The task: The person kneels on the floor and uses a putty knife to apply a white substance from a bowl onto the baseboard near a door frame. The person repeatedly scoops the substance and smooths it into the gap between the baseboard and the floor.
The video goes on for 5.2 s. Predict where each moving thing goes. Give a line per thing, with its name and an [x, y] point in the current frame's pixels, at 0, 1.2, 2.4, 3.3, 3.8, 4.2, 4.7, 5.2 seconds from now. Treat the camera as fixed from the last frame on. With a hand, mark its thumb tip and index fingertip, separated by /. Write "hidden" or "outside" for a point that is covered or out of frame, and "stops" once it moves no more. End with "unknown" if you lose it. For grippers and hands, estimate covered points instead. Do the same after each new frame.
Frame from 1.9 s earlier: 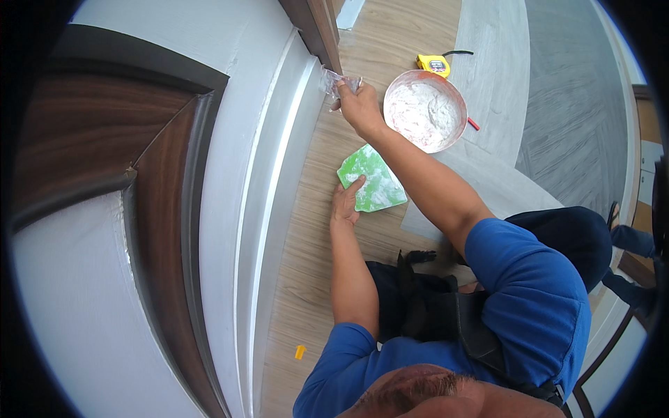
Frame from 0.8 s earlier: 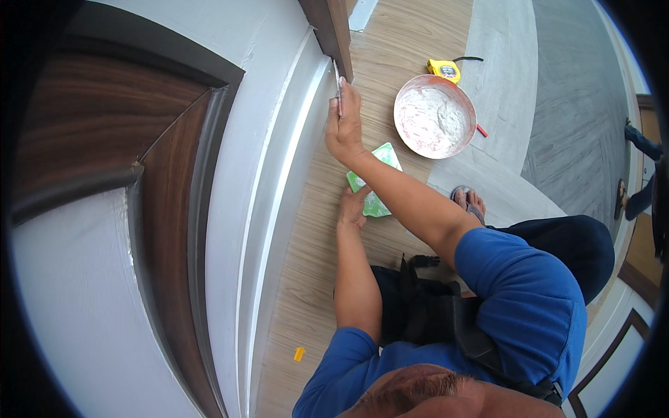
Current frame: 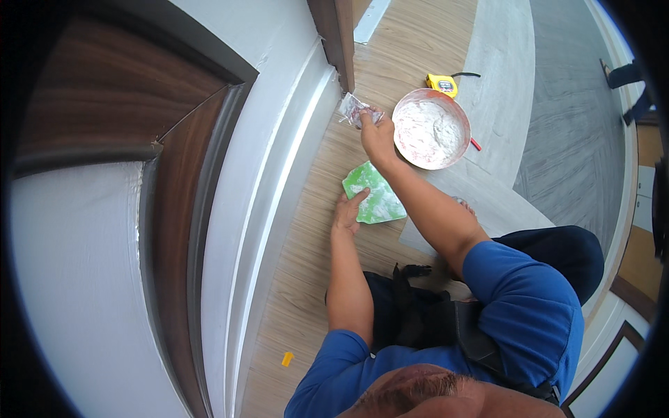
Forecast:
small metal putty knife: [359, 112] [356, 85] [383, 138] [427, 147] [414, 172] [415, 166] [457, 156] [484, 162]
green plastic scraper: [373, 194] [370, 190] [342, 188] [329, 202] [332, 199] [328, 205] [332, 213] [343, 216]
left hand: [368, 190]/[364, 185] [361, 189]/[357, 183] [330, 192]/[336, 183] [321, 204]/[326, 194] [323, 197]/[326, 182] [320, 205]/[322, 192] [323, 214]/[325, 206] [332, 217]/[333, 205]
right hand: [361, 111]/[361, 108] [362, 81]/[358, 87] [399, 139]/[381, 138] [444, 153]/[420, 147] [436, 180]/[403, 167] [435, 174]/[403, 161] [477, 163]/[449, 149] [494, 154]/[468, 143]

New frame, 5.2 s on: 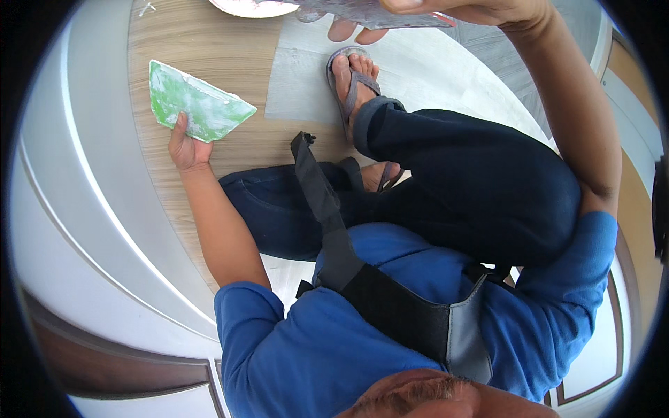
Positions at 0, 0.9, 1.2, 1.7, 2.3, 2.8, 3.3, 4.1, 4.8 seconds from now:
small metal putty knife: [371, 13] outside outside hidden [94, 15] [114, 0] outside [126, 17] [128, 23]
green plastic scraper: [197, 103] [196, 117] [195, 107] [193, 99] [185, 101] [188, 95] [189, 99] [176, 107] [164, 105]
left hand: [181, 114]/[182, 93] [180, 128]/[184, 106] [183, 114]/[184, 105] [180, 103]/[183, 83] [172, 103]/[174, 85] [178, 101]/[176, 83] [176, 104]/[179, 82] [163, 108]/[164, 85] [151, 111]/[153, 84]
right hand: outside outside outside outside/[114, 1] outside/[101, 22] outside/[117, 8] outside/[128, 12] outside/[127, 25] outside/[137, 26]

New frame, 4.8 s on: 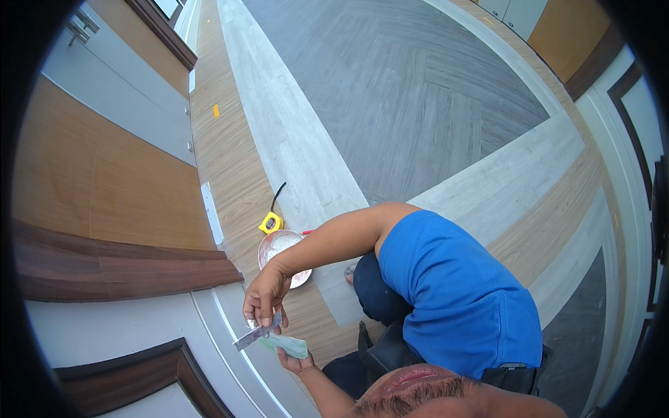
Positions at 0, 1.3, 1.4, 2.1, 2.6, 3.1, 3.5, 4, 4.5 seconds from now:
small metal putty knife: [257, 332] [262, 329] [261, 329] [260, 329] [257, 315] [255, 322] [259, 317] [259, 302] [266, 313]
green plastic scraper: [285, 345] [275, 341] [275, 343] [275, 347] [258, 335] [256, 336] [258, 337] [262, 340] [261, 342]
left hand: [278, 348]/[275, 336] [270, 348]/[270, 334] [270, 349]/[270, 336] [267, 350]/[267, 337] [253, 348]/[250, 330] [254, 344]/[253, 332] [256, 344]/[255, 332] [258, 349]/[257, 334] [258, 352]/[257, 336]
right hand: [267, 326]/[259, 331] [272, 323]/[261, 327] [271, 322]/[261, 327] [271, 322]/[260, 326] [269, 310]/[256, 312] [275, 315]/[261, 316] [277, 314]/[264, 312] [277, 299]/[265, 292] [280, 311]/[272, 304]

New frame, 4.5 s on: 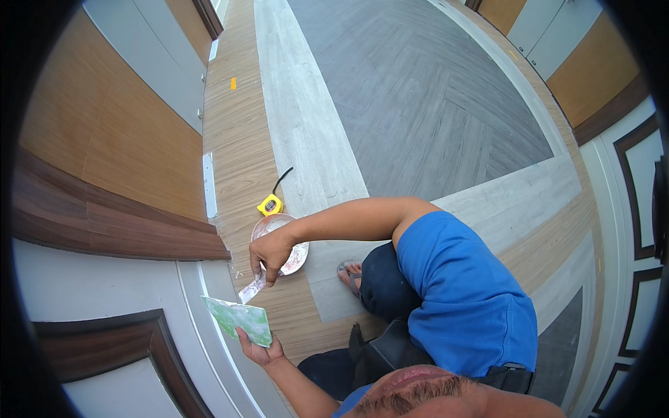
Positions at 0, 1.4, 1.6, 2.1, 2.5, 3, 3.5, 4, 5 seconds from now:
small metal putty knife: [254, 287] [249, 284] [246, 286] [235, 288] [226, 257] [223, 280] [212, 275] [214, 277] [215, 270]
green plastic scraper: [240, 320] [237, 318] [238, 318] [241, 315] [269, 312] [290, 309] [297, 310] stops
left hand: [236, 329]/[237, 314] [246, 324]/[244, 318] [249, 323]/[243, 317] [252, 323]/[248, 319] [258, 318]/[261, 314] [280, 303]/[283, 301] [288, 302]/[290, 303] stops
right hand: [270, 287]/[262, 279] [248, 277]/[252, 283] [246, 279]/[248, 284] [236, 274]/[241, 283] [227, 250]/[228, 255] [225, 287]/[225, 274] [213, 287]/[215, 271] [209, 284]/[213, 270] [215, 278]/[218, 267]

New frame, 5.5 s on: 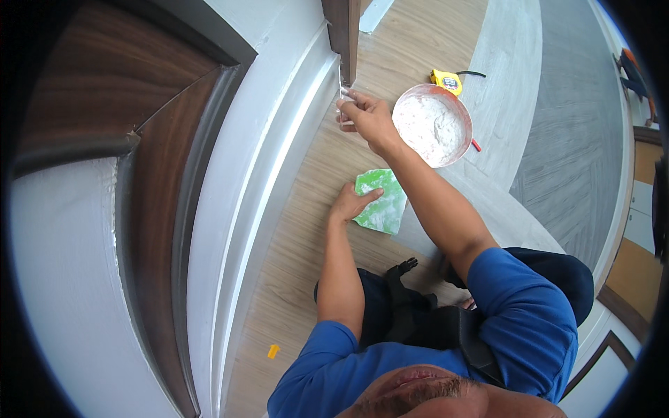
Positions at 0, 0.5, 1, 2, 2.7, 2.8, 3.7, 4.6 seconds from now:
small metal putty knife: [342, 96] [343, 99] [339, 94] [344, 107] [336, 96] [332, 94] [354, 106] [358, 77]
right hand: [337, 105]/[342, 96] [339, 108]/[343, 98] [331, 99]/[339, 90] [341, 115]/[343, 106] [327, 98]/[338, 88] [325, 96]/[336, 85] [359, 105]/[356, 109] [359, 74]/[358, 73]

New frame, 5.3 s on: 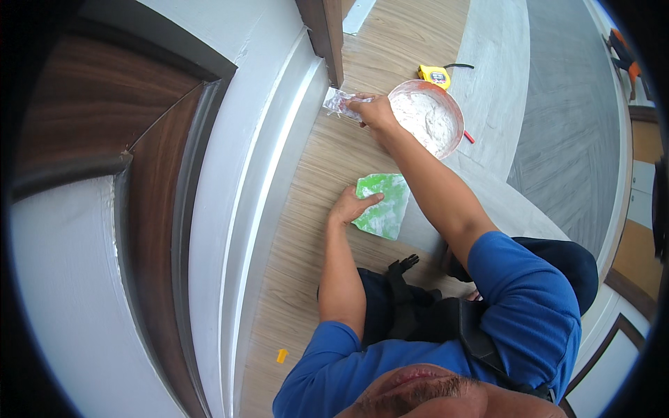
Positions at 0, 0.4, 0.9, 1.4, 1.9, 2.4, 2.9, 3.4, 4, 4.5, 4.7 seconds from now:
small metal putty knife: [346, 103] [347, 94] [393, 96] [384, 142] [386, 147] [356, 114] [335, 102] [354, 95] [392, 127] [392, 135] [392, 136]
green plastic scraper: [382, 205] [383, 205] [362, 184] [346, 172] [344, 174] [351, 187] [356, 189] [352, 184] [350, 165] [354, 169] [355, 171]
left hand: [381, 197]/[377, 196] [383, 197]/[377, 195] [351, 181]/[350, 172] [326, 173]/[337, 161] [326, 174]/[336, 160] [328, 185]/[337, 169] [337, 186]/[344, 171] [333, 183]/[341, 168] [335, 171]/[338, 158] [336, 171]/[344, 160] [336, 173]/[346, 162]
right hand: [345, 102]/[349, 100] [343, 92]/[347, 90] [398, 100]/[395, 92] [389, 152]/[383, 140] [399, 162]/[387, 150] [373, 122]/[362, 112] [354, 105]/[337, 101] [371, 97]/[361, 92] [397, 134]/[392, 126] [401, 139]/[391, 132] [401, 140]/[392, 133]

